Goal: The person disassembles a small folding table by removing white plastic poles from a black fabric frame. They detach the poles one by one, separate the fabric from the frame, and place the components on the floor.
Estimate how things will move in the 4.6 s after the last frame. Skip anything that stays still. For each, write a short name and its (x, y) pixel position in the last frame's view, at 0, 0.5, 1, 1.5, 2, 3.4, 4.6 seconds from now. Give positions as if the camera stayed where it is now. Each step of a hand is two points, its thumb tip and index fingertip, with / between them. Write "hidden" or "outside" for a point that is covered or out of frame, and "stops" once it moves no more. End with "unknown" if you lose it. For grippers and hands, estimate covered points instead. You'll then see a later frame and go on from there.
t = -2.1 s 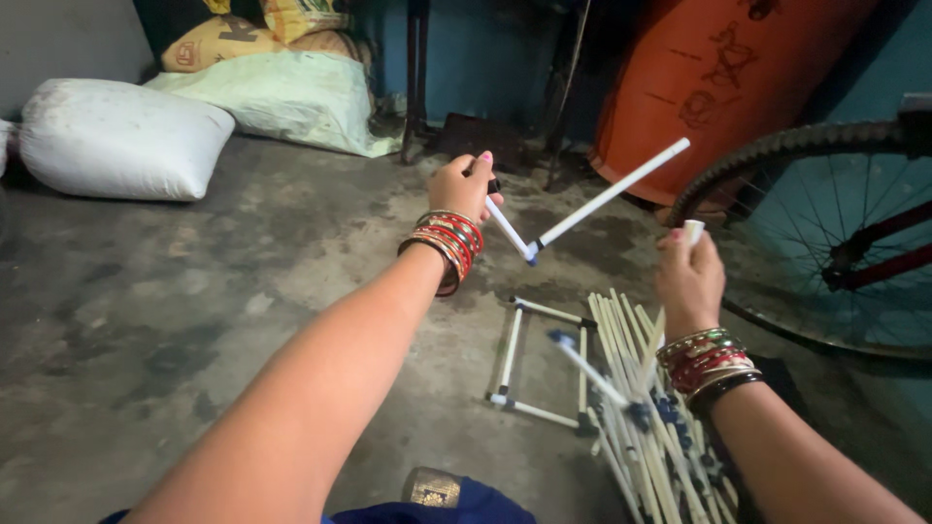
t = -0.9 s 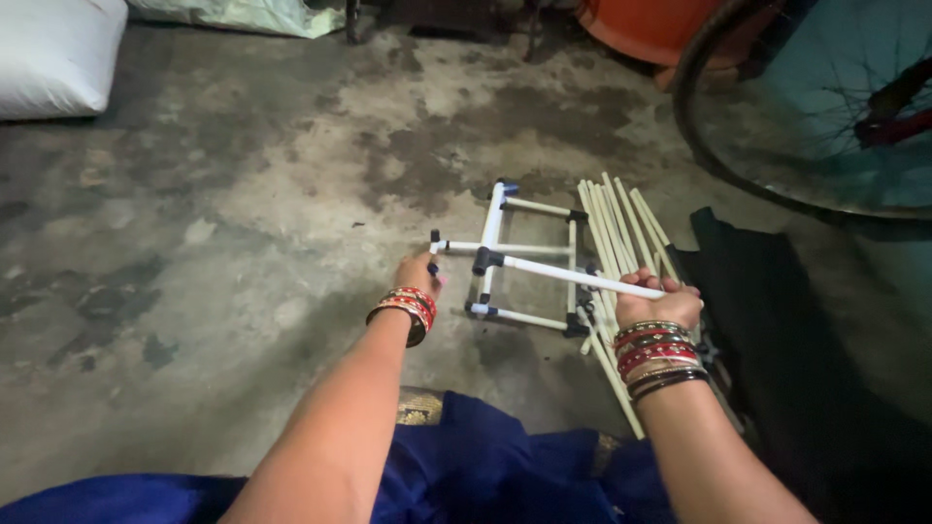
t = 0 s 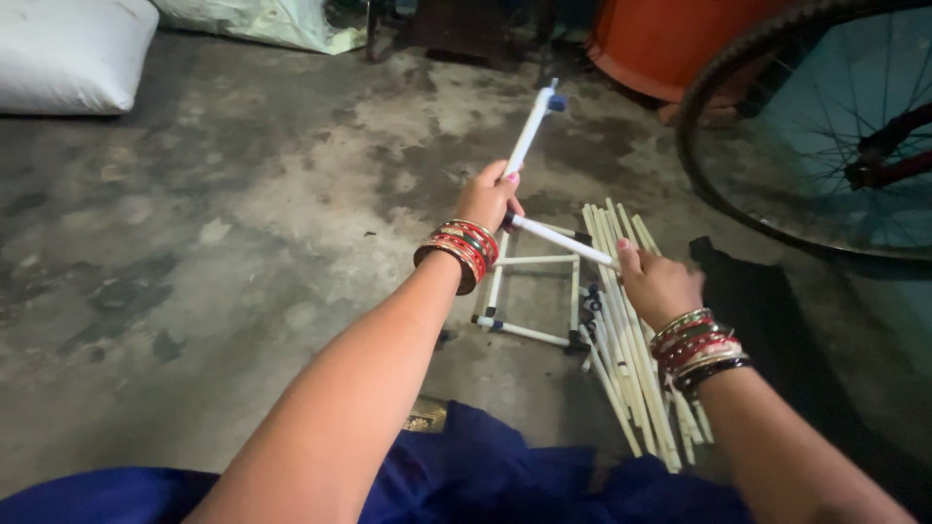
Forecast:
long white plastic pole: (585, 250) (623, 283) (589, 278) (643, 298) hidden hidden hidden
short white plastic pole: (524, 146) (530, 160) (538, 170) (516, 204) (579, 254) (602, 254) (544, 195)
blue plastic pole connector: (555, 100) (557, 126) (567, 141) (539, 181) (623, 237) (658, 260) (587, 266)
black plastic corner connector: (508, 220) (517, 225) (519, 231) hidden hidden (685, 257) hidden
left hand: (515, 174)/(524, 169) (516, 182)/(524, 190) (524, 191)/(530, 196) (508, 223)/(513, 229) (556, 273)/(563, 268) (584, 261)/(568, 248) (562, 225)/(555, 204)
right hand: (621, 243)/(621, 271) (552, 254)/(579, 265) (552, 257)/(565, 280) (649, 321)/(654, 300) (667, 304)/(670, 310) (680, 245)/(671, 241) (580, 267)/(583, 253)

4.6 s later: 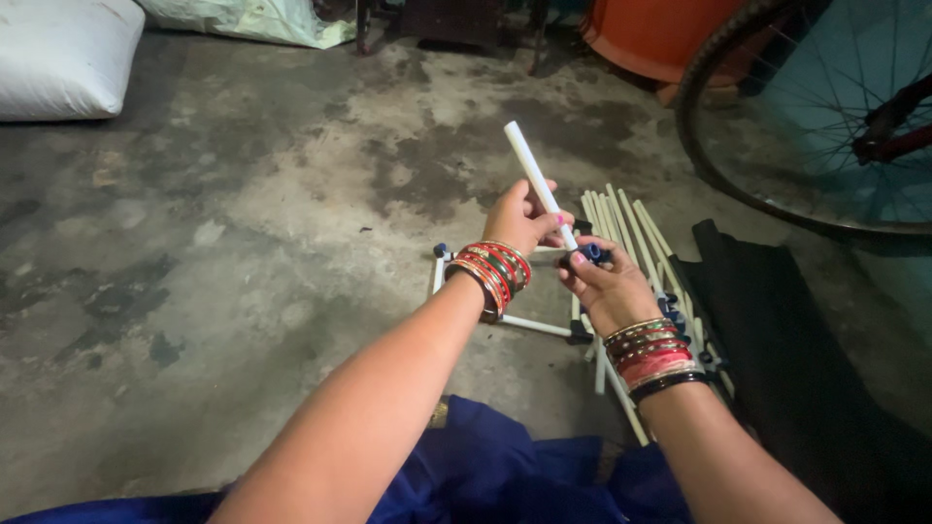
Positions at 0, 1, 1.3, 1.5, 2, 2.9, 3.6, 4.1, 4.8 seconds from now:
short white plastic pole: (539, 183) (519, 261) (531, 273) (543, 258) (533, 248) (585, 251) (582, 265) (585, 262) (606, 266)
blue plastic pole connector: (585, 255) (599, 270) (598, 275) (592, 268) (606, 266) (647, 265) (642, 280) (644, 284) (660, 316)
black plastic corner connector: hidden (618, 271) (616, 272) (626, 253) (631, 262) (669, 259) (663, 277) (667, 281) hidden
left hand: (559, 214)/(552, 192) (567, 283)/(564, 276) (571, 280)/(558, 301) (574, 261)/(561, 266) (585, 270)/(586, 260) (581, 255)/(577, 250) (554, 251)/(547, 252) (545, 235)/(545, 242) (567, 274)/(574, 271)
right hand: (578, 256)/(582, 241) (592, 280)/(590, 270) (586, 296)/(587, 270) (603, 253)/(598, 236) (609, 271)/(609, 250) (636, 273)/(645, 247) (639, 289)/(647, 264) (641, 289)/(652, 265) (668, 335)/(672, 328)

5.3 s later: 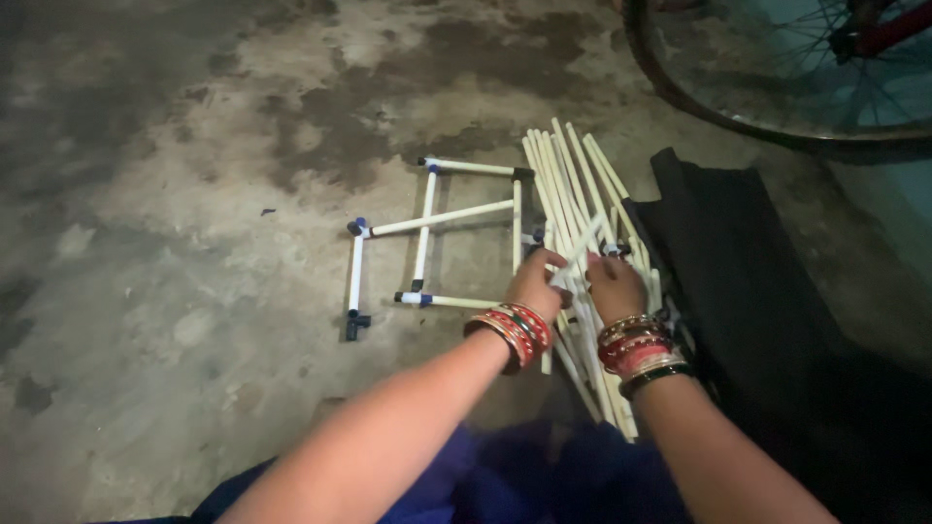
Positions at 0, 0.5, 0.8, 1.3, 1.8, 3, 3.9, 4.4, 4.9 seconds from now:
L-shaped white pole assembly with connectors: (357, 268) (357, 268) (361, 244) (412, 187) (468, 181) (425, 197) (506, 263) (445, 202) (482, 226)
left hand: (562, 290)/(565, 266) (412, 254)/(408, 241) (367, 264)/(362, 264) (403, 213)/(408, 173) (374, 188)/(370, 117) (425, 224)/(421, 211) (484, 269)/(499, 283) (439, 180)/(442, 179) (445, 215)/(464, 173)
right hand: (588, 262)/(597, 272) (604, 291)/(606, 268) (586, 286)/(602, 262) (539, 234)/(556, 197) (494, 220)/(486, 231) (622, 301)/(623, 280) (542, 247)/(540, 226) (506, 264)/(502, 267) (526, 260)/(519, 275)

